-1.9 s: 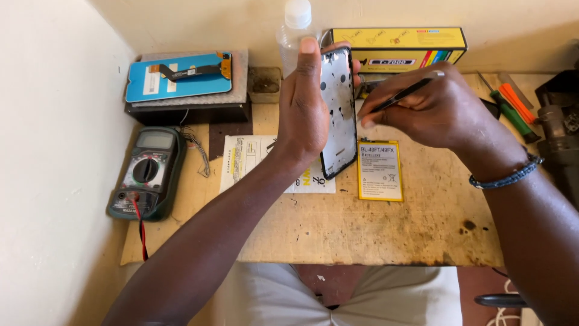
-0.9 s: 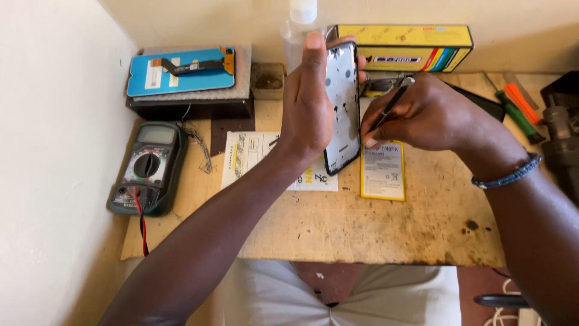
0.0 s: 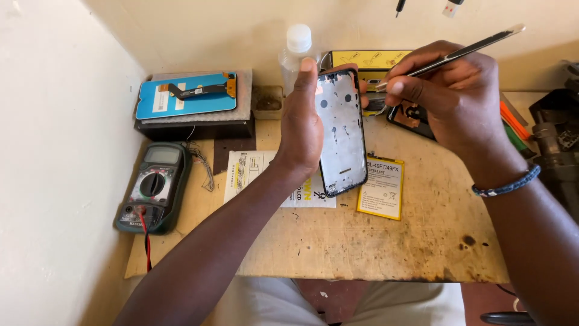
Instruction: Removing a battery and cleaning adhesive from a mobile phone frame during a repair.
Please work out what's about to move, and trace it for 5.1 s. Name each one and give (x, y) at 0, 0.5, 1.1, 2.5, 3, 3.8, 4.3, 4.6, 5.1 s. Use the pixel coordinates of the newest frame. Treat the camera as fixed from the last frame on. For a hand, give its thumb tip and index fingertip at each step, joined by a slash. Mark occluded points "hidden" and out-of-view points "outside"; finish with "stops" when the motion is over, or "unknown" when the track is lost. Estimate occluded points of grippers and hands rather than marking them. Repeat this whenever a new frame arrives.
phone frame with silver plate: (341, 132) (350, 140) (354, 147) (358, 149) (364, 155) (366, 155) (363, 155) (363, 156) (366, 161)
thin metal pry tool: (450, 58) (449, 63) (445, 70) (435, 75) (441, 77) (443, 67) (449, 75) (443, 78) (437, 84)
left hand: (305, 62)/(352, 62) (318, 66)/(355, 67) (321, 74)/(349, 76) (323, 79)/(344, 85) (333, 80)/(371, 85) (337, 87)/(347, 74) (335, 79)/(366, 74) (334, 80)/(363, 74) (337, 89)/(354, 87)
right hand: (384, 87)/(391, 84) (384, 72)/(397, 69) (382, 71)/(393, 76) (373, 78)/(388, 83) (378, 79)/(393, 83) (384, 73)/(389, 79) (382, 77)/(396, 83) (375, 82)/(384, 86) (377, 83)/(387, 88)

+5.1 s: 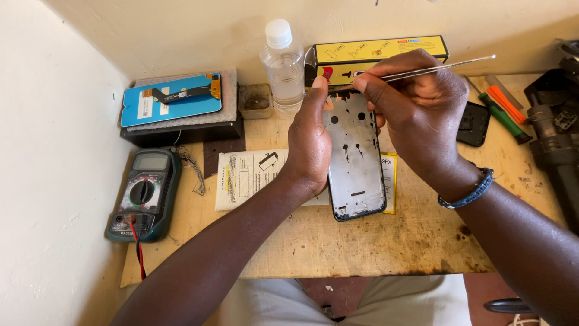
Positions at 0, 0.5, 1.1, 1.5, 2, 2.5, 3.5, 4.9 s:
thin metal pry tool: (420, 72) (421, 71) (437, 60) (425, 70) (424, 70) (432, 66) (402, 74) (392, 86)
left hand: (320, 83)/(338, 79) (321, 81)/(348, 76) (318, 79)/(345, 71) (320, 78)/(351, 80) (320, 79)/(342, 66) (315, 73)/(351, 67) (317, 92)/(327, 95) (307, 95)/(317, 101)
right hand: (359, 74)/(369, 79) (361, 75)/(372, 78) (370, 68)/(383, 74) (359, 72)/(371, 75) (363, 70)/(373, 76) (362, 68)/(375, 73) (348, 75)/(355, 81) (343, 80)/(344, 78)

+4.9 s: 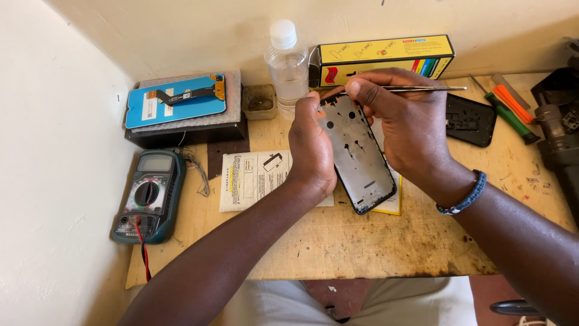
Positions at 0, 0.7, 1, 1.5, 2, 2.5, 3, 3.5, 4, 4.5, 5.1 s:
thin metal pry tool: (401, 89) (394, 96) (391, 94) (396, 90) (397, 96) (410, 91) (420, 80) (432, 69) (436, 71) (445, 67) (432, 71)
left hand: (313, 98)/(323, 103) (311, 101)/(320, 108) (309, 101)/(318, 109) (312, 100)/(322, 102) (317, 99)/(325, 112) (319, 98)/(332, 109) (324, 97)/(347, 95) (322, 90)/(353, 81) (321, 90)/(357, 81) (321, 89)/(358, 85) (319, 86)/(344, 80)
right hand: (351, 83)/(352, 80) (344, 88)/(346, 84) (343, 88)/(343, 84) (348, 84)/(347, 82) (349, 84)/(346, 84) (358, 80)/(359, 82) (363, 77)/(363, 88) (367, 67)/(380, 75) (370, 70)/(386, 79) (374, 70)/(386, 76) (365, 75)/(376, 78)

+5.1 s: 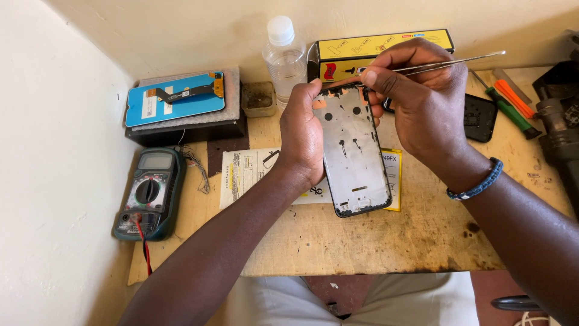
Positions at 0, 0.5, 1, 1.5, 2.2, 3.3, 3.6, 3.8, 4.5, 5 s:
phone frame with silver plate: (352, 149) (350, 146) (348, 146) (339, 143) (342, 149) (346, 155) (348, 155) (349, 154) (345, 153) (351, 152)
thin metal pry tool: (430, 66) (438, 64) (439, 65) (436, 64) (421, 75) (417, 83) (417, 82) (413, 81) (420, 82) (422, 82)
left hand: (317, 83)/(342, 76) (316, 81)/(353, 76) (317, 64)/(367, 73) (298, 57)/(376, 81) (321, 62)/(383, 101) (324, 65)/(387, 112) (322, 65)/(391, 119) (326, 66)/(395, 116) (322, 65)/(387, 110) (323, 65)/(391, 114)
right hand: (363, 71)/(374, 73) (369, 66)/(380, 71) (372, 64)/(388, 60) (370, 75)/(386, 64) (359, 82)/(371, 77) (353, 85)/(361, 79) (353, 84)/(361, 80) (350, 86)/(360, 81) (357, 87)/(362, 83) (357, 87)/(365, 83)

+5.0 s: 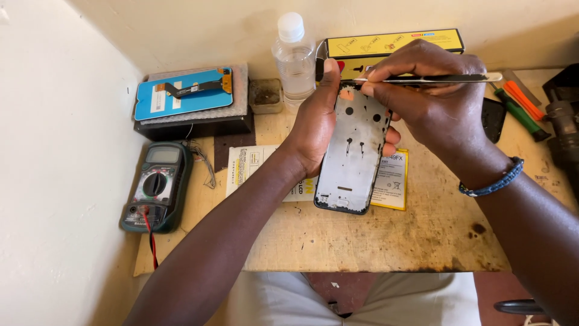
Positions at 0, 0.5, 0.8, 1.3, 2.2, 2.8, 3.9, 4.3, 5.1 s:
thin metal pry tool: (426, 79) (421, 78) (425, 78) (440, 69) (428, 77) (435, 73) (454, 49) (443, 65) (426, 68)
left hand: (328, 60)/(394, 110) (327, 59)/(391, 105) (323, 60)/(387, 97) (318, 57)/(388, 98) (319, 59)/(388, 100) (322, 58)/(392, 106) (322, 54)/(397, 90) (320, 55)/(390, 89) (329, 63)/(397, 102)
right hand: (362, 83)/(369, 79) (357, 81)/(363, 77) (361, 82)/(368, 79) (366, 78)/(380, 74) (362, 82)/(369, 78) (363, 80)/(373, 77) (397, 67)/(415, 50) (368, 80)/(389, 71) (356, 80)/(374, 74)

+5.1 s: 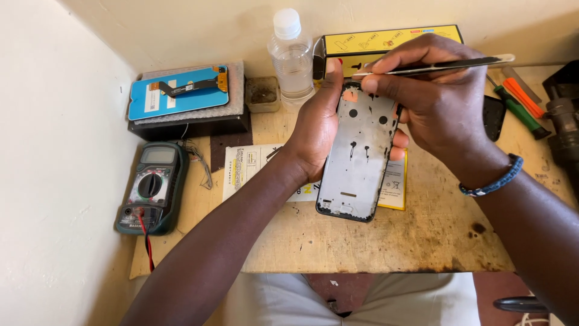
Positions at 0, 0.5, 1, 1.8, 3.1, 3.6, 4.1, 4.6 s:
phone frame with silver plate: (358, 151) (355, 151) (357, 157) (342, 145) (344, 132) (343, 136) (346, 137) (350, 141)
thin metal pry tool: (433, 66) (436, 76) (428, 84) (437, 62) (450, 55) (446, 65) (448, 60) (455, 63)
left hand: (333, 61)/(402, 102) (329, 61)/(396, 96) (331, 61)/(408, 104) (348, 67)/(401, 91) (352, 78)/(392, 85) (354, 78)/(394, 85) (359, 80)/(400, 88) (361, 83)/(403, 93)
right hand: (361, 79)/(379, 72) (362, 82)/(374, 80) (356, 86)/(369, 85) (369, 73)/(385, 66) (379, 65)/(398, 54) (377, 71)/(393, 65) (376, 77)/(393, 67) (377, 84)/(394, 71)

